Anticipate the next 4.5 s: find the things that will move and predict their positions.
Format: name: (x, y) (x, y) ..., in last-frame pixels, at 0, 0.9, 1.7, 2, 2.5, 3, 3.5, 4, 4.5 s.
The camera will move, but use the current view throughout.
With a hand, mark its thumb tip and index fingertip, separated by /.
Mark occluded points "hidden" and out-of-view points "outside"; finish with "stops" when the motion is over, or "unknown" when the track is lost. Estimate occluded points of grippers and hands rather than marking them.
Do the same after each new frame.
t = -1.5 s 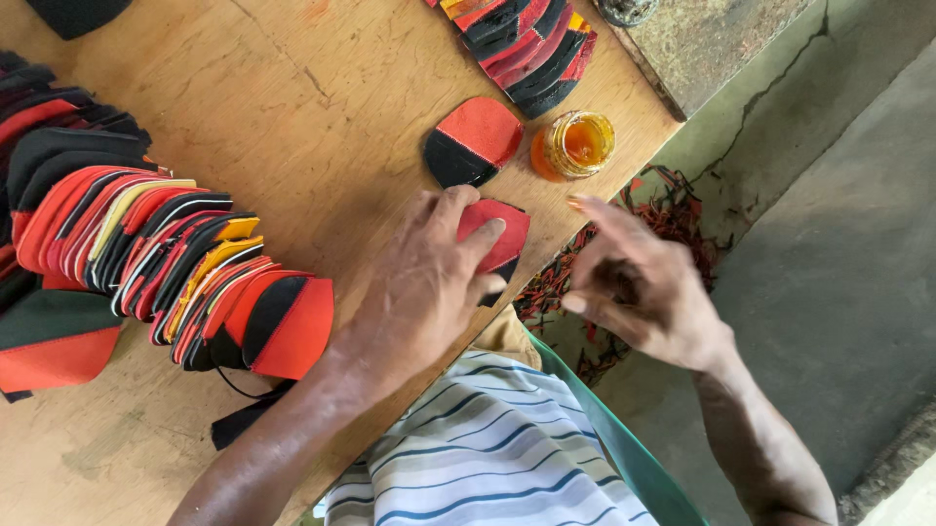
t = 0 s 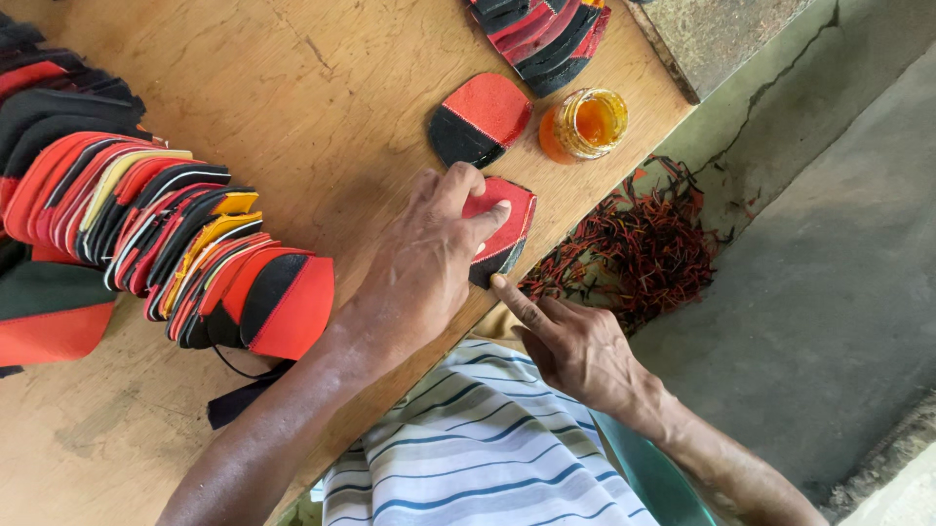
crimson and black leather piece: (497, 228) (497, 228) (497, 228) (497, 228) (494, 255) (463, 126) (470, 105) stops
left hand: (462, 260)/(503, 208) (467, 256)/(506, 212) (466, 253)/(506, 213) (454, 248)/(492, 179) (464, 259)/(483, 233) (445, 132)/(452, 79) (462, 105)/(464, 47) (450, 110)/(445, 34) (484, 248)/(509, 204)
right hand: (522, 334)/(499, 276) (588, 267)/(552, 205) (519, 321)/(511, 256) (519, 315)/(515, 255) (576, 271)/(574, 218) (566, 267)/(561, 225) (616, 238)/(633, 188) (604, 188)/(599, 117) (627, 202)/(634, 158)

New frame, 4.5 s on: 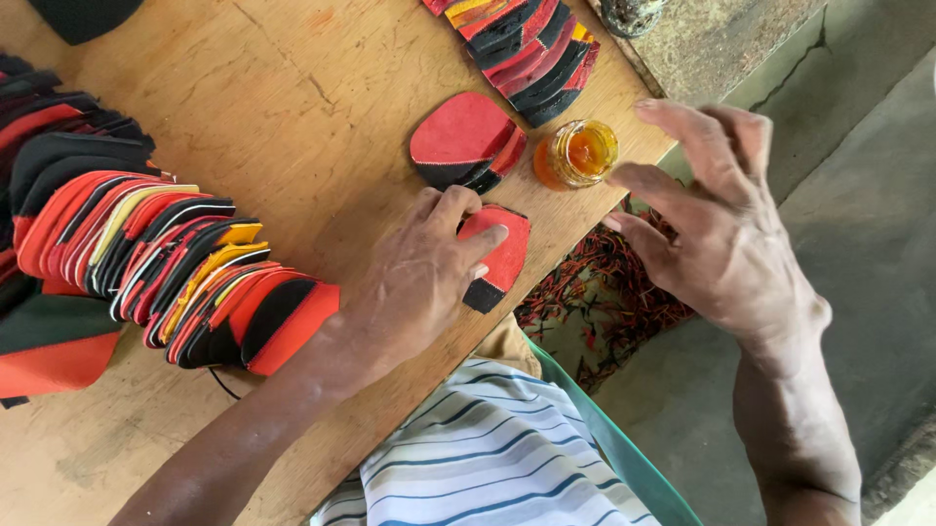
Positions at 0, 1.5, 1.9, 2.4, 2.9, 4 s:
left hand: (477, 273)/(500, 230) (474, 275)/(494, 229) (474, 276)/(497, 230) (471, 275)/(496, 229) (474, 274)/(498, 232) (459, 259)/(475, 239)
right hand: (616, 227)/(620, 186) (517, 363)/(513, 272) (521, 358)/(496, 300) (519, 361)/(489, 320) (531, 291)/(535, 216) (547, 335)/(509, 306)

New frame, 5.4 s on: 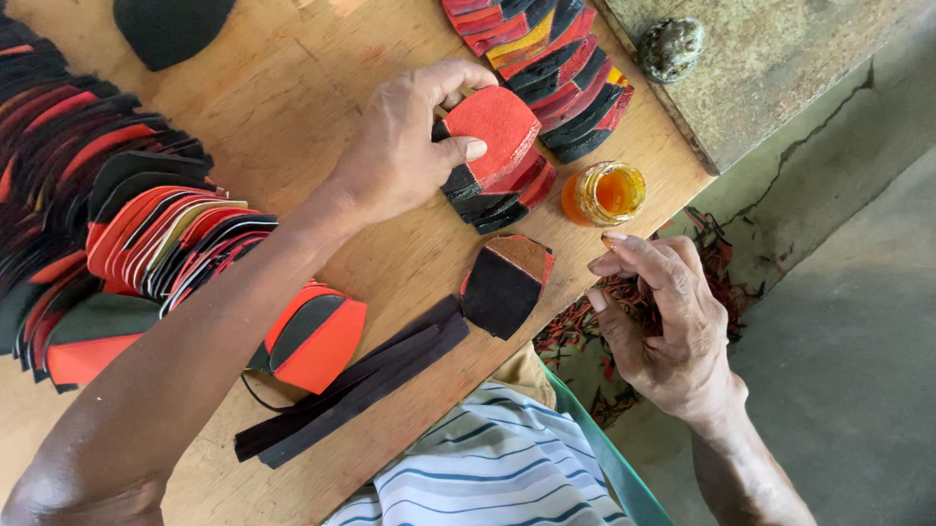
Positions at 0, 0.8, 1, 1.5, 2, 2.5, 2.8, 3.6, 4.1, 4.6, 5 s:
black and brown leather piece: (505, 285) (505, 285) (505, 285) (505, 285) (505, 285) (519, 288) (515, 294) (521, 274) stops
left hand: (483, 148)/(493, 89) (488, 163)/(493, 98) (501, 232)/(512, 174) (477, 319)/(514, 272) (474, 310)/(516, 268) (493, 296)/(520, 253) (494, 291)/(517, 256) (536, 324)/(516, 264) (492, 288)/(513, 265) stops
right hand: (597, 293)/(619, 239) (627, 262)/(623, 199) (620, 257)/(609, 198) (641, 269)/(637, 213) (769, 291)/(824, 275) (571, 345)/(595, 244) (574, 340)/(590, 239) (566, 341)/(570, 245) (557, 355)/(562, 252) (534, 387)/(532, 305) (532, 381)/(516, 322)

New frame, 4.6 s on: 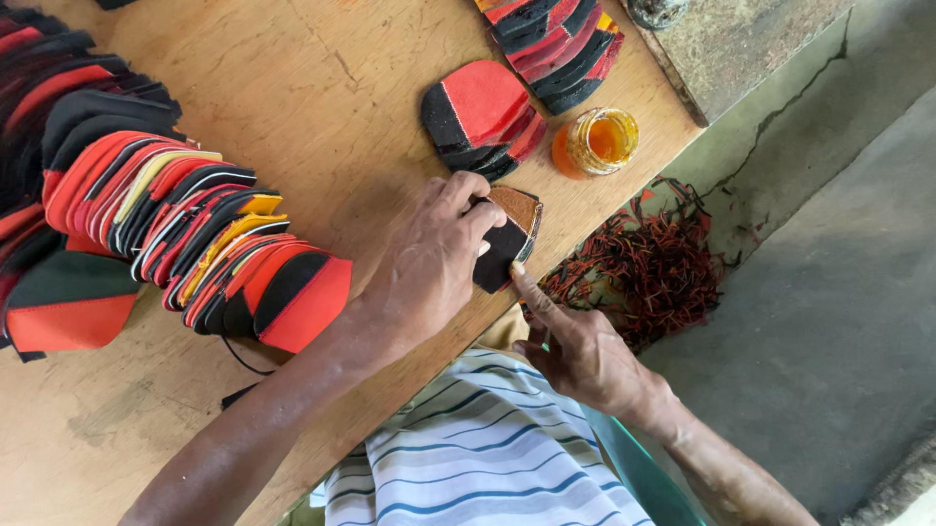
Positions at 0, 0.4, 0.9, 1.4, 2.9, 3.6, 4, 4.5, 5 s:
black and brown leather piece: (505, 237) (505, 237) (505, 237) (505, 237) (445, 122) (466, 83) stops
left hand: (479, 247)/(498, 220) (480, 244)/(499, 218) (488, 251)/(497, 223) (484, 251)/(500, 186) (436, 136)/(444, 52) (451, 95)/(464, 25) (434, 60)/(444, 25) (464, 244)/(486, 197) (490, 258)/(494, 204)
right hand: (521, 349)/(518, 264) (518, 343)/(502, 282) (538, 276)/(541, 204) (527, 329)/(515, 274) (560, 225)/(579, 150) (603, 189)/(649, 111) (616, 208)/(615, 133) (622, 211)/(623, 153) (684, 281)/(799, 222)

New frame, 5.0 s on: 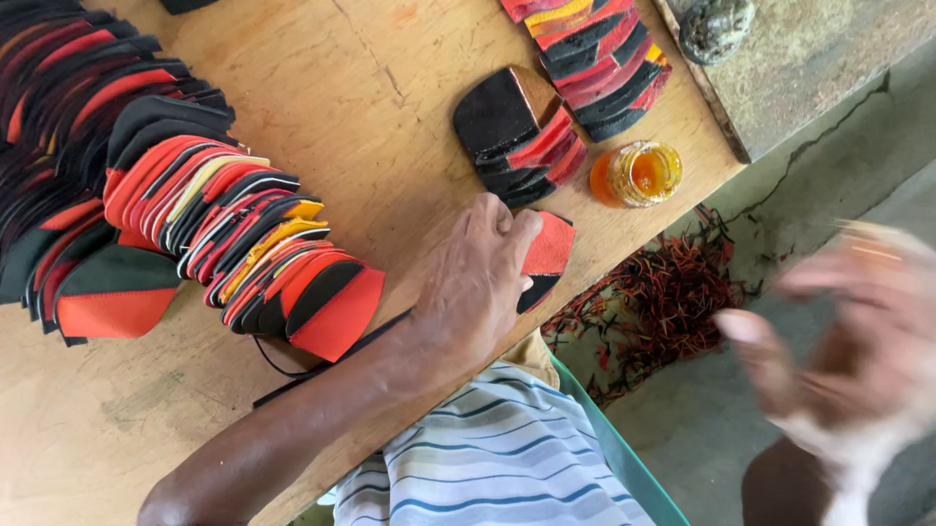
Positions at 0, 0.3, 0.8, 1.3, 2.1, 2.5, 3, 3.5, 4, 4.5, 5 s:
right hand: (722, 322)/(852, 280) (603, 342)/(619, 231) (583, 325)/(586, 230) (564, 357)/(563, 272) (602, 330)/(573, 280) (624, 291)/(573, 229) (580, 293)/(578, 233) (557, 337)/(559, 278) (554, 356)/(545, 308) (600, 304)/(608, 268) (584, 279)/(630, 233)

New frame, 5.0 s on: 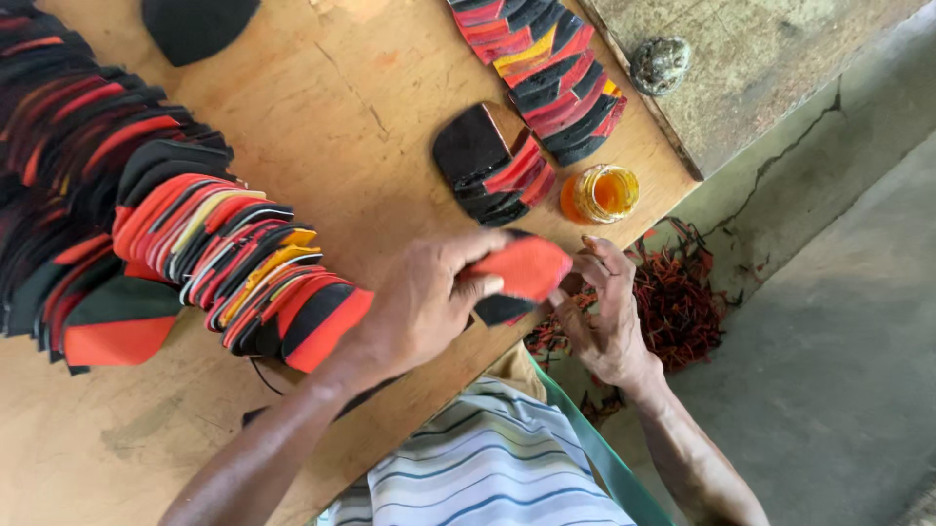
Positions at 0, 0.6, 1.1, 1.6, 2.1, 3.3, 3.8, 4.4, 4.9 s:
orange-red and black leather piece: (515, 278) (475, 133) stops
pink-red leather piece with black tip: (519, 263) (519, 263) (519, 263) (519, 263) (518, 270) (524, 286) stops
left hand: (498, 283)/(504, 241) (460, 138)/(472, 90) (458, 137)/(472, 113) (514, 299)/(495, 242) (505, 299)/(508, 235) (506, 295)/(525, 257) stops
right hand: (555, 293)/(587, 247) (539, 309)/(570, 249) (593, 316)/(621, 242) (609, 247)/(602, 195) (627, 249)/(626, 209) (563, 346)/(567, 260) (554, 368)/(554, 284) (530, 378)/(520, 321) (571, 323)/(574, 268)

